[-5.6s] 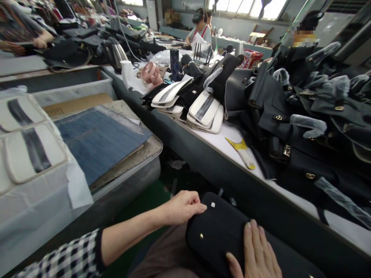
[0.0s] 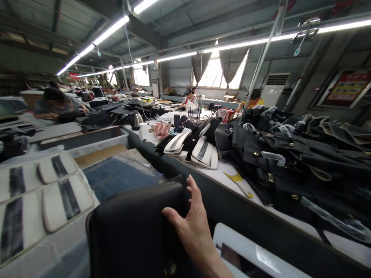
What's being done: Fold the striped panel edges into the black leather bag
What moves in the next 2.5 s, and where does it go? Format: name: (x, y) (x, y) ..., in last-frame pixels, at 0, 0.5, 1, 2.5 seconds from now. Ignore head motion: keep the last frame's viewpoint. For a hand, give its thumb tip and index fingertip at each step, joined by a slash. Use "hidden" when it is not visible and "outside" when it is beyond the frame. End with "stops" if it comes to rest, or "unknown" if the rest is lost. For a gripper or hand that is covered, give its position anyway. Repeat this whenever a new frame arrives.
black leather bag with metal studs: (136, 236) (174, 252) (184, 248) outside
right hand: (169, 209)/(186, 181) (188, 237)/(190, 222) (201, 219)/(197, 227) outside/(191, 271)

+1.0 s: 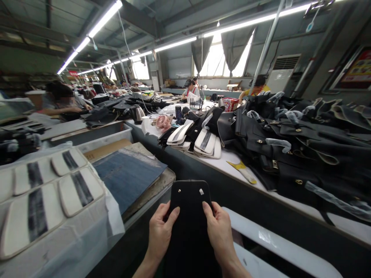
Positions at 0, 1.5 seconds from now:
black leather bag with metal studs: (190, 228) (148, 257)
left hand: (180, 209)/(181, 202) (116, 239)/(118, 225)
right hand: (205, 202)/(202, 210) (204, 257)/(197, 248)

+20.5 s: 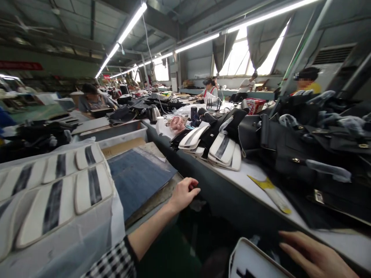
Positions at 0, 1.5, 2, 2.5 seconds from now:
white panel with black stripe: (193, 135) hidden (329, 163) hidden

